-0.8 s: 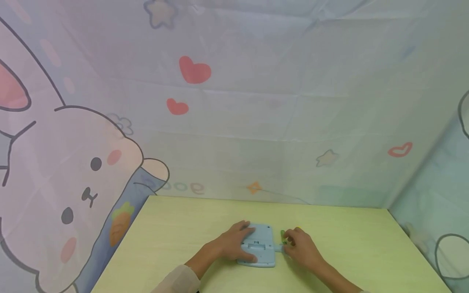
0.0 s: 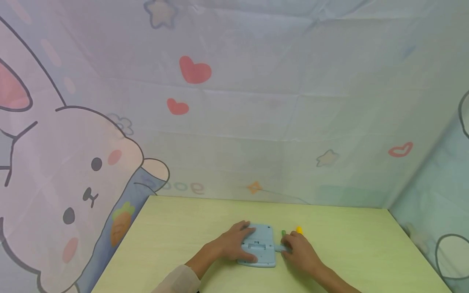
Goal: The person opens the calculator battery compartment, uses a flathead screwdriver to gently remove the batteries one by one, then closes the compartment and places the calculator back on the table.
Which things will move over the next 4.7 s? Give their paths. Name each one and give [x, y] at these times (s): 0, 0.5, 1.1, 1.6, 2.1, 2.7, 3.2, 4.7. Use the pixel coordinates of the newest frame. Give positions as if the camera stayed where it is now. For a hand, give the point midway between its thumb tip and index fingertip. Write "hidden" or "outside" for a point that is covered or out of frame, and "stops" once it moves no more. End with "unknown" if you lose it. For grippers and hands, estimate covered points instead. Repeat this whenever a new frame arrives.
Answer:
light blue battery cover: [281, 247] [282, 249] [281, 249] [281, 250] [281, 250] [281, 244] [275, 241] [258, 242]
right hand: [277, 242] [277, 243] [277, 244] [276, 245] [278, 244] [276, 238] [272, 236] [256, 236]

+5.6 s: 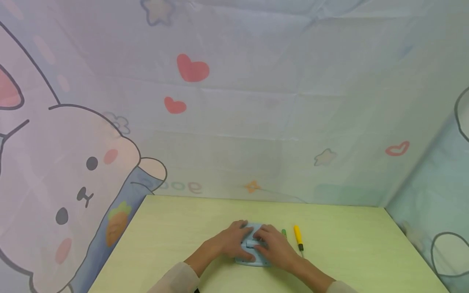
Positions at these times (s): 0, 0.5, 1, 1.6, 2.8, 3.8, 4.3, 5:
right hand: [251, 237] [251, 237] [251, 238] [251, 239] [250, 239] [251, 239] [255, 237] [263, 239]

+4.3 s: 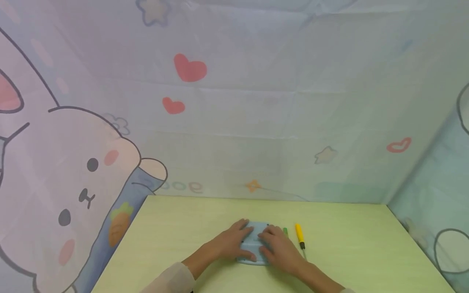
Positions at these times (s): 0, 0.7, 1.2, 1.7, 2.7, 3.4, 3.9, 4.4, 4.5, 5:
light blue calculator: [254, 243] [254, 244] [254, 243] [255, 243] [255, 236] [258, 226] [258, 224] [256, 221] [256, 221] [255, 216]
left hand: [251, 235] [242, 232] [245, 232] [245, 232] [241, 220] [240, 211] [240, 210] [237, 207] stops
right hand: [256, 236] [263, 238] [262, 239] [263, 239] [266, 231] [270, 223] [271, 220] [270, 218] stops

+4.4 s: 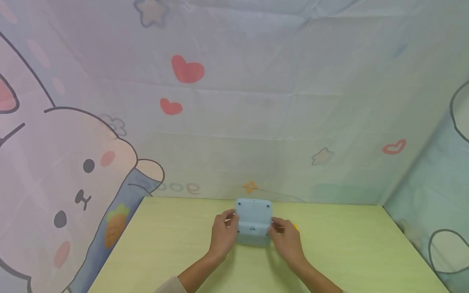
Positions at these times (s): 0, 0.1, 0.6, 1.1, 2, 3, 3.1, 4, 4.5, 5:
light blue calculator: [254, 222] [253, 222] [253, 217] [254, 216] [253, 216] [252, 221] [252, 222] [251, 230] [251, 234] [251, 236]
left hand: [234, 209] [234, 208] [233, 205] [232, 205] [233, 208] [230, 212] [230, 212] [234, 217] [236, 221] [236, 222]

